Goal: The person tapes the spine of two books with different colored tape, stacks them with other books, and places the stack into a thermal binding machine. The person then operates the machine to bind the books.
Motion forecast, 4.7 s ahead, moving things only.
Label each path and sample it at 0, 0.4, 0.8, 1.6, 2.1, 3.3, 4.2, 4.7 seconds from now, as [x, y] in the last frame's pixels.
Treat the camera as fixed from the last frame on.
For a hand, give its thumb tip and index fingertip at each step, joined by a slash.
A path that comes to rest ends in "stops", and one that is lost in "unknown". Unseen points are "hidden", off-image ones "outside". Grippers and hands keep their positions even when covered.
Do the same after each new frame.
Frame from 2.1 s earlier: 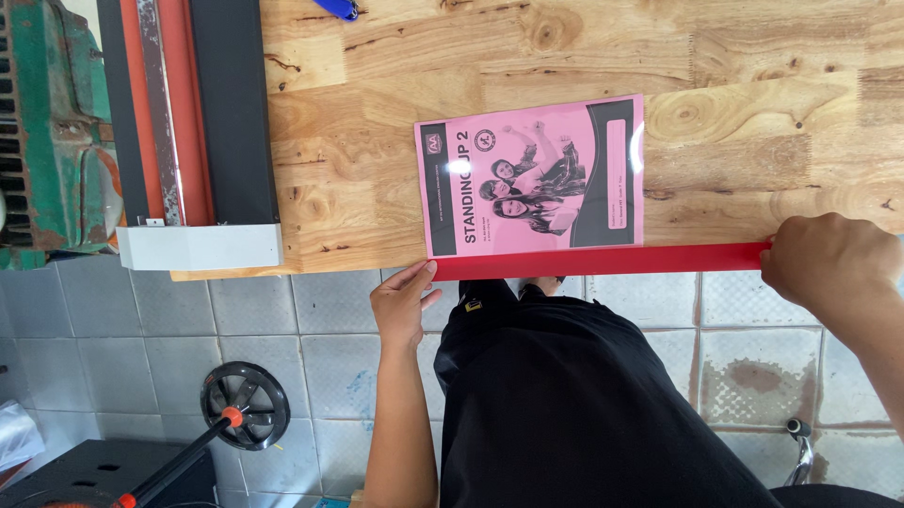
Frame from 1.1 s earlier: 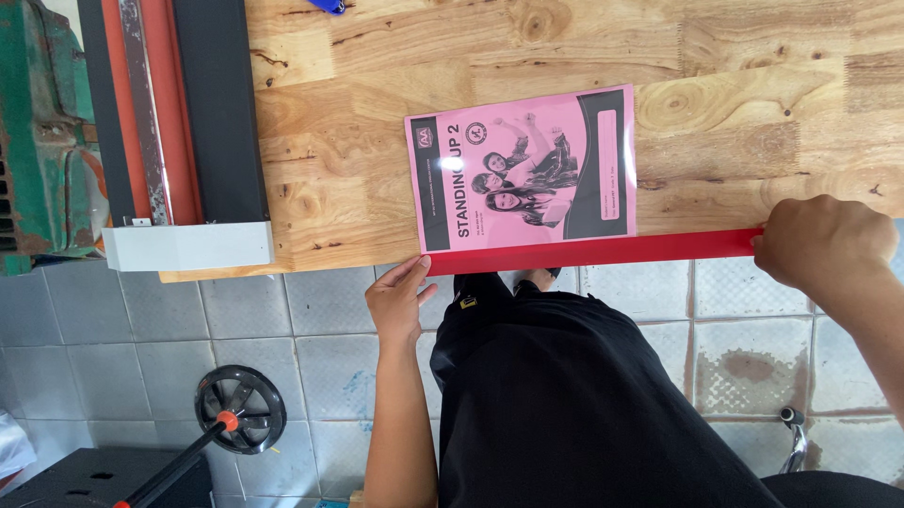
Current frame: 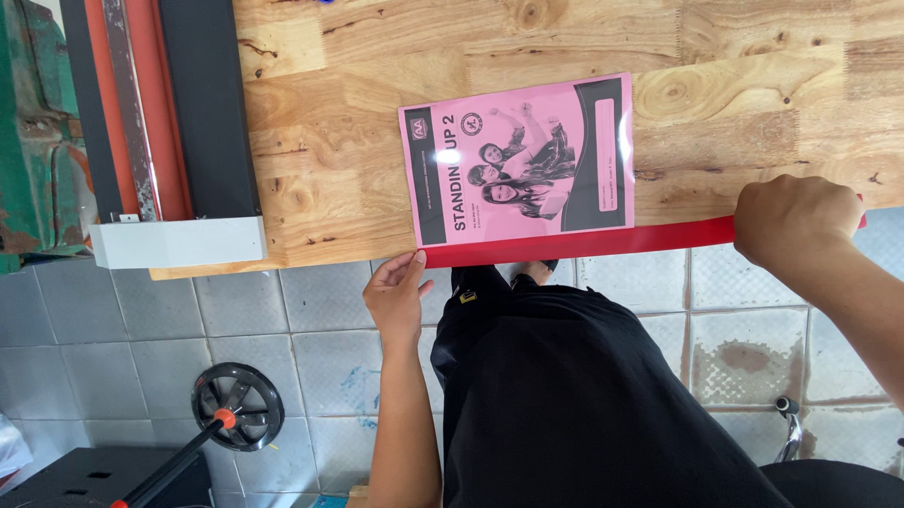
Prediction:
pink Standing Up 2 book: [518, 168] [520, 167] [516, 165] [496, 167] [488, 164] stops
red tape roll: [798, 223] [797, 221] [796, 222] [757, 300] [774, 294] [715, 262] [703, 256] [722, 262]
left hand: [419, 255]/[415, 254] [407, 259]/[404, 259] [469, 229]/[462, 221] [618, 214]/[636, 110] [602, 230]/[624, 108] stops
right hand: [768, 224]/[775, 225] [767, 225]/[776, 228] [762, 222]/[771, 219] [709, 354]/[738, 339] [742, 328]/[765, 310] [709, 272]/[715, 261] [694, 264]/[700, 259] [713, 280]/[723, 271]

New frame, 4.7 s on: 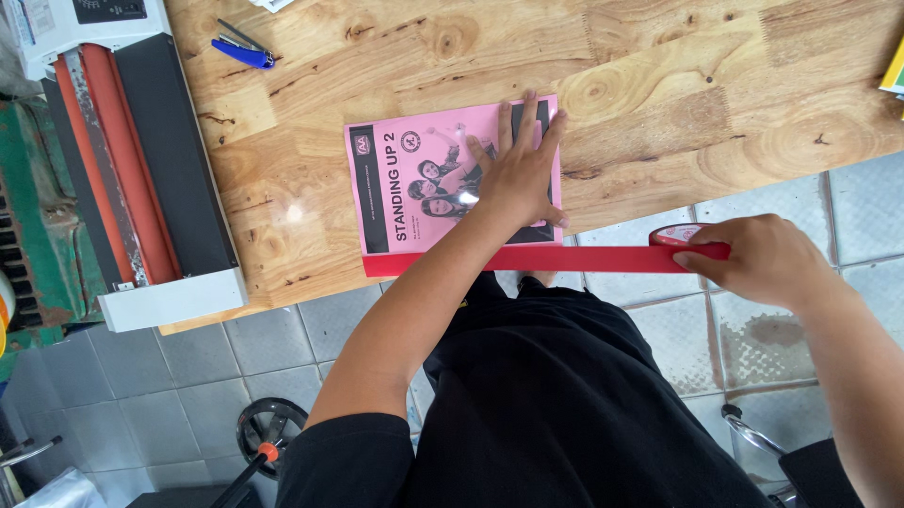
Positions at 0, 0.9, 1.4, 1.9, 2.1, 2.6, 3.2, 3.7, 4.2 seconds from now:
pink Standing Up 2 book: [455, 182] [454, 181] [453, 183] [453, 182] [454, 182] [456, 185] [455, 183] [450, 151] [450, 151]
red tape roll: [689, 244] [686, 241] [680, 241] [671, 238] [665, 236] [663, 236] [669, 239] [656, 244] [653, 246]
left hand: [561, 231]/[562, 112] [560, 231]/[561, 113] [561, 231]/[562, 113] [562, 232]/[561, 113] [563, 231]/[565, 109] [537, 271]/[555, 227] [528, 240]/[488, 179] [530, 231]/[504, 138] [533, 234]/[504, 137]
right hand: [681, 263]/[694, 252] [678, 254]/[686, 242] [673, 250]/[682, 245] [662, 246]/[672, 241] [654, 242]/[665, 238] [652, 239]/[663, 238] [661, 244]/[672, 242] [644, 249]/[656, 251] [642, 250]/[653, 250]

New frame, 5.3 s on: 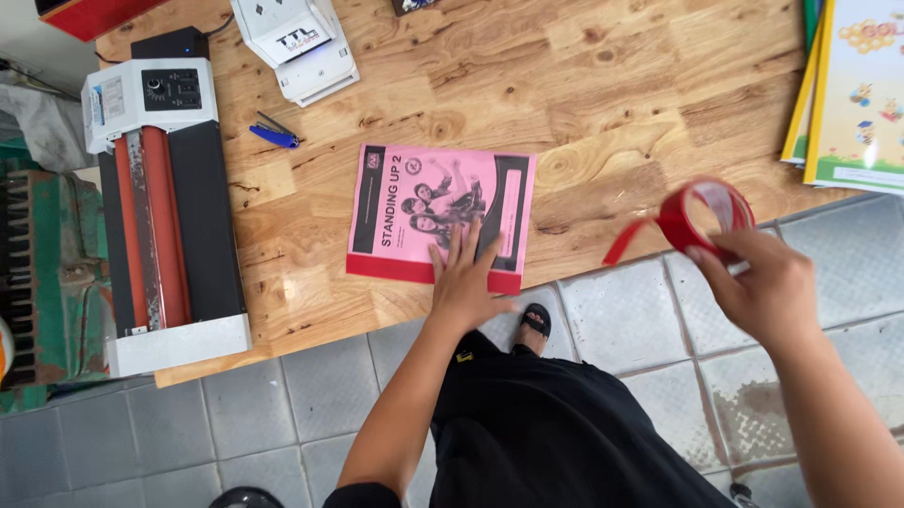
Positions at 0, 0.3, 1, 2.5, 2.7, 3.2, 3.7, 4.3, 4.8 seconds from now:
pink Standing Up 2 book: [441, 217] [449, 246] [424, 229] [449, 236] [447, 235] [448, 234] [454, 207] stops
red tape roll: [706, 220] [697, 164] stops
left hand: [514, 308]/[501, 233] [480, 312]/[505, 280] [352, 257]/[346, 243] [463, 300]/[459, 298] [458, 291]/[454, 290] [458, 288]/[455, 287] [456, 264]/[437, 224] [462, 263]/[436, 225] [442, 253]/[437, 231]
right hand: [696, 255]/[713, 249] [665, 187]/[679, 176] [536, 220]/[526, 210] [527, 285]/[529, 277] [522, 274]/[514, 249] [527, 269]/[524, 264] [470, 317]/[461, 261] [509, 289]/[524, 226] [555, 237]/[570, 196]

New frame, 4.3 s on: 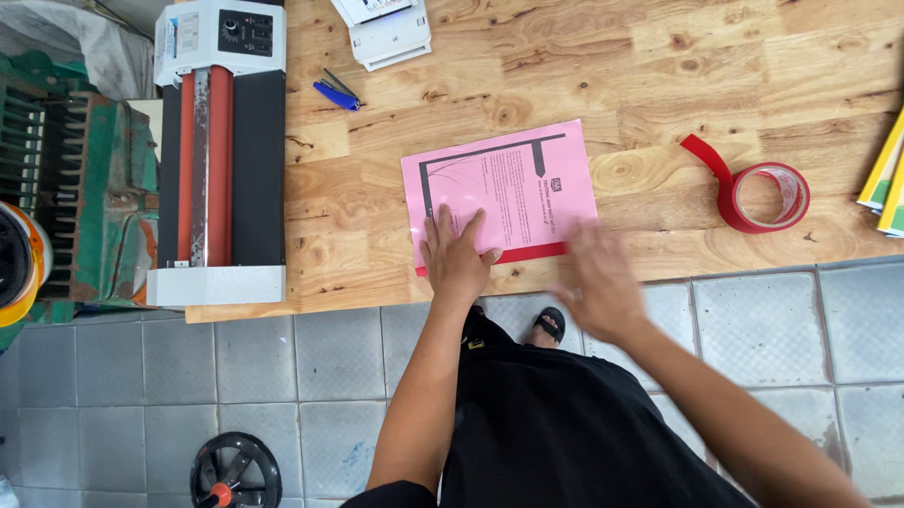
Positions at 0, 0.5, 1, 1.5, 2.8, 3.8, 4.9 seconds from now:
left hand: [499, 253]/[480, 211] [481, 239]/[479, 217] [443, 273]/[436, 271] [438, 267]/[435, 268] [450, 303]/[433, 244] [486, 314]/[463, 246] [507, 293]/[488, 234]
right hand: [545, 287]/[571, 226] [601, 242]/[624, 204] [474, 271]/[473, 261] [473, 264]/[474, 261] [590, 287]/[557, 220] [585, 284]/[555, 218] [578, 283]/[554, 220]

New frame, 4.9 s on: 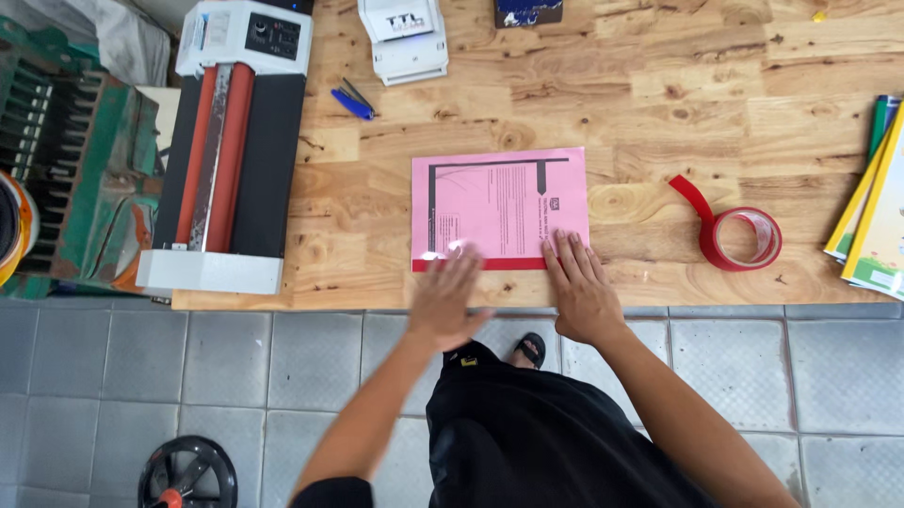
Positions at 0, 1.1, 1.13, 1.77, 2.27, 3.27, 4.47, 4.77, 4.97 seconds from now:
pink Standing Up 2 book: [500, 210] [491, 217] [491, 217] [491, 217] [512, 246] [856, 221] [854, 228] [684, 225] [611, 199]
red tape roll: [742, 238] [419, 322] [406, 321] outside outside stops
stack of books with colored spines: [873, 205] [873, 205] [873, 205] [873, 205] [873, 205] [873, 205] [796, 210] [652, 203] [590, 161]
left hand: [496, 309]/[483, 250] [415, 286]/[459, 278] [411, 279]/[451, 272] outside outside [777, 190]/[791, 175] [802, 193]/[757, 168] [647, 199]/[628, 176] [566, 203]/[551, 173]
right hand: [565, 306]/[547, 243] [462, 350]/[463, 343] [451, 335]/[449, 329] [598, 280]/[630, 259] [589, 330]/[636, 347] outside/[896, 303] [847, 266]/[859, 277] [694, 251]/[730, 239] [631, 214]/[676, 172]

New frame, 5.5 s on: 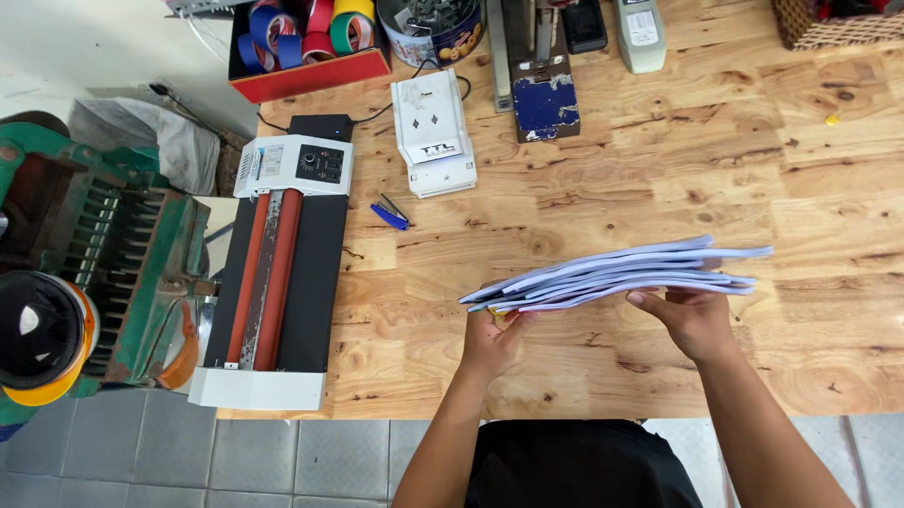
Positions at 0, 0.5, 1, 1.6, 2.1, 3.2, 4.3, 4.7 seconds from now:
pink Standing Up 2 book: [614, 291] [622, 309] [624, 302] [633, 317] [639, 314] [483, 446] outside outside
stack of books with colored spines: [614, 271] [619, 291] [621, 284] [630, 297] [635, 297] outside outside outside
left hand: [537, 311]/[528, 293] [553, 322]/[532, 290] [561, 318]/[533, 276] [558, 318]/[531, 304] [558, 322]/[534, 302] outside outside outside
right hand: [634, 298]/[648, 264] [644, 306]/[656, 277] [626, 313]/[635, 287] [641, 313]/[644, 286] [640, 316]/[637, 301] [464, 502]/[442, 488] outside outside

